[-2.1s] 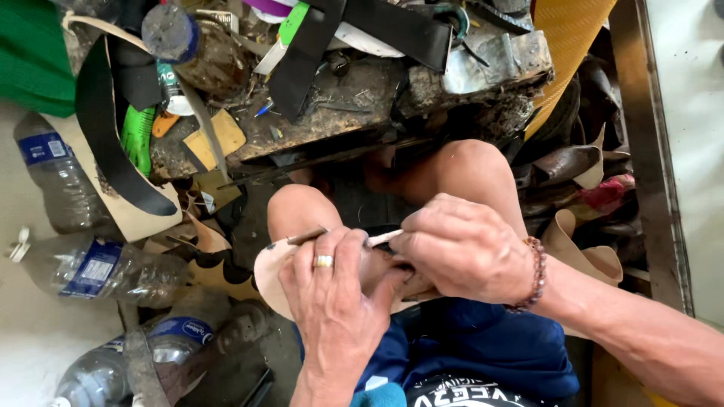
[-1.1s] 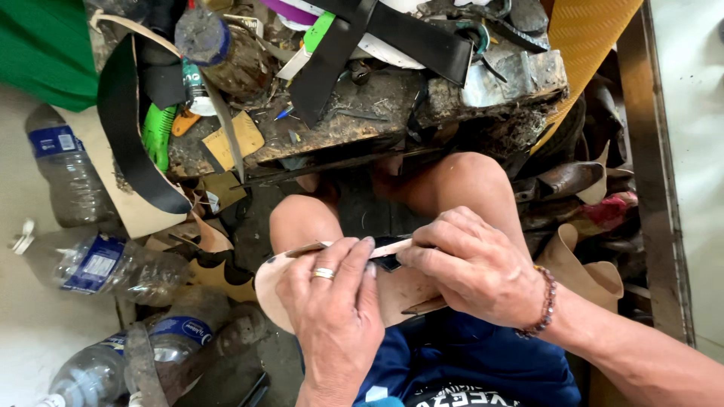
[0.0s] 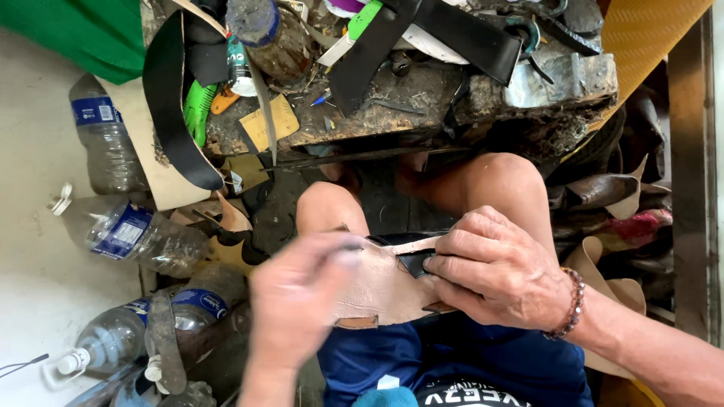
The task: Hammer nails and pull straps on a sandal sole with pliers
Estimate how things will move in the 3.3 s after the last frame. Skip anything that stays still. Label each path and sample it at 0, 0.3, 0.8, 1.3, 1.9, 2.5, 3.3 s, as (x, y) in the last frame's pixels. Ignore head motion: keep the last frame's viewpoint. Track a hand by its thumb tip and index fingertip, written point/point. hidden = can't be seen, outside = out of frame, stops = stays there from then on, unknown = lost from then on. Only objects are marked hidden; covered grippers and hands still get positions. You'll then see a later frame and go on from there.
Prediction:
black-strapped sandal on a wooden last: (398, 277) (394, 278) (398, 272) (400, 274) (402, 277) (386, 287) (394, 278)
left hand: (354, 256)/(361, 242) (294, 139)/(296, 131) (311, 122)/(306, 116) (324, 109)/(318, 100) (254, 241)/(261, 229) (344, 299)/(345, 291) (345, 292)/(341, 290)
right hand: (423, 280)/(426, 267) (416, 279)/(423, 266) (422, 275)/(428, 260) (425, 273)/(430, 259) (424, 275)/(431, 261) (404, 289)/(407, 275) (414, 74)/(421, 59)

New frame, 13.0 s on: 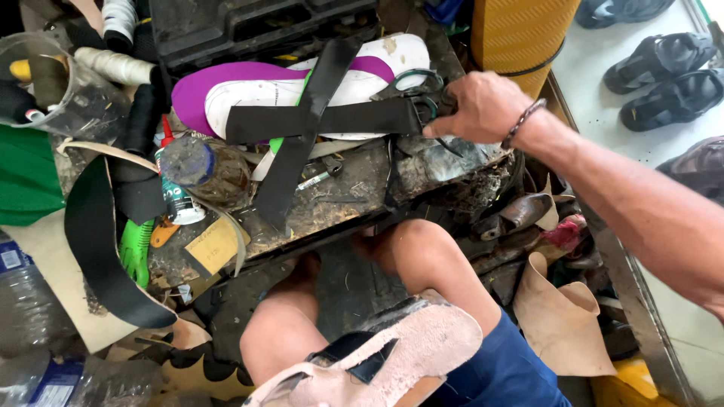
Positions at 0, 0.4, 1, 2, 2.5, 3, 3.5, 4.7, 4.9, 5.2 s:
black-strapped sandal on a wooden last: hidden (366, 365) (376, 365) (377, 373) (377, 370) (378, 370) (386, 364) (392, 357) (383, 367) (380, 372)
metal lasting pliers: (436, 124) (430, 113) (538, 180) outside outside (455, 398) (460, 384) (518, 267) (456, 208) (483, 171)
right hand: (422, 132)/(455, 113) (437, 131)/(448, 97) (572, 197)/(593, 169) outside outside outside outside (513, 302)/(522, 313) (456, 241)/(490, 245) (476, 201)/(503, 198)

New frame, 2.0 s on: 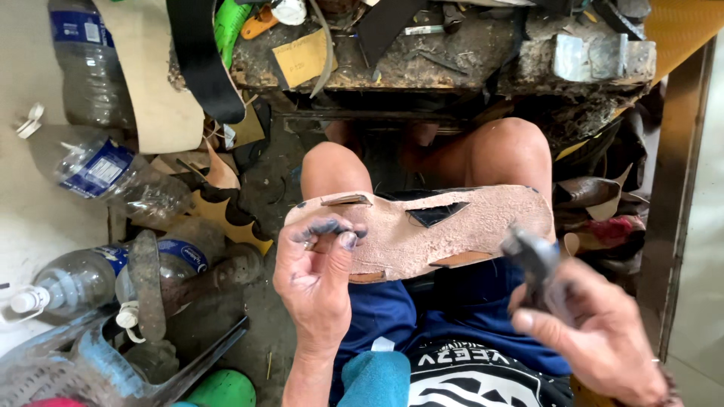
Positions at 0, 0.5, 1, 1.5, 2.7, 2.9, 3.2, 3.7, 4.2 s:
metal lasting pliers: (541, 277) (511, 279) (505, 266) (496, 266) (618, 171) (585, 88) (640, 59) (645, 44) (652, 2)
left hand: (348, 236)/(338, 226) (380, 253)/(373, 227) (391, 254)/(390, 247) (292, 254)/(288, 248) (295, 259)/(291, 255) (266, 249)/(264, 241) (337, 127)/(338, 115) (478, 53)/(467, 46) (399, 49)/(397, 40)
right hand: (516, 322)/(517, 293) (502, 324)/(478, 309) (507, 304)/(480, 307) (508, 301)/(491, 317) (594, 208)/(592, 227) (558, 133)/(593, 152) (595, 108)/(625, 116) (577, 127)/(597, 110) (572, 94)/(601, 85)

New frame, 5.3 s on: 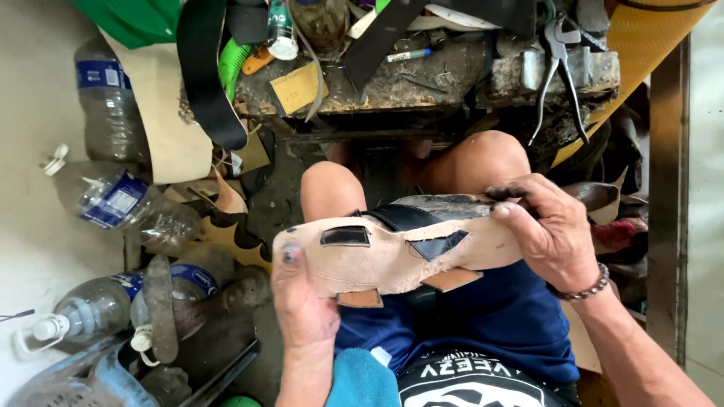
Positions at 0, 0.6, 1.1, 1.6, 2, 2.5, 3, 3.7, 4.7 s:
black-strapped sandal on a wooden last: (405, 245) (406, 327) (413, 303) (436, 308) (438, 320) (441, 320) (446, 312) (419, 278) (425, 270)
left hand: (295, 250)/(310, 229) (234, 345)/(289, 280) (306, 319)/(330, 253) (360, 272)/(375, 260) (359, 279)/(378, 264) (368, 274)/(386, 260) (369, 268)/(388, 254) (338, 252)/(348, 236) (343, 247)/(353, 225)
right hand: (497, 202)/(493, 193) (456, 257)/(444, 272) outside/(451, 285) outside/(475, 279) (497, 397)/(493, 310) (498, 379)/(496, 308) (512, 364)/(496, 297) (555, 264)/(520, 275) (554, 251)/(533, 266)

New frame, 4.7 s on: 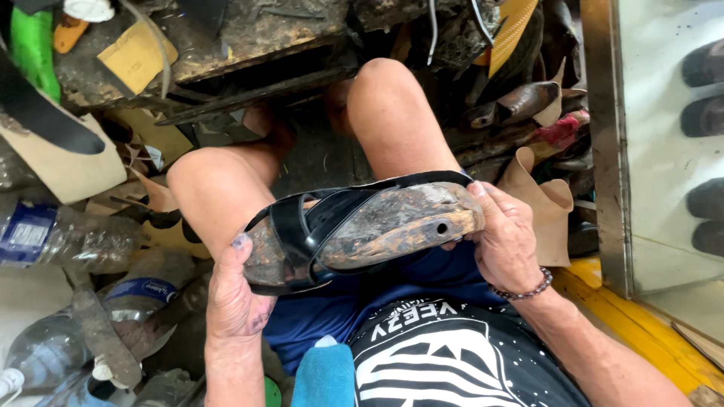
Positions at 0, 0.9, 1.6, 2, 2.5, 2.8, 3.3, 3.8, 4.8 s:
black-strapped sandal on a wooden last: (360, 230) (373, 228) (375, 224) (371, 226) (377, 247) (378, 252) (353, 201) (328, 218) (334, 207)
left hand: (242, 239)/(257, 208) (176, 270)/(251, 240) (241, 290)/(249, 232) (249, 303)/(237, 234) (267, 327)/(233, 261) (265, 345)/(256, 297) (235, 273)/(231, 244) (199, 262)/(217, 223) outside
right hand: (473, 184)/(456, 204) (472, 198)/(462, 209) (491, 222)/(482, 182) (477, 210)/(473, 172) (471, 190)/(463, 190) (470, 176)/(452, 186) (503, 113)/(464, 142) (451, 155)/(470, 151) (450, 152)/(466, 157)

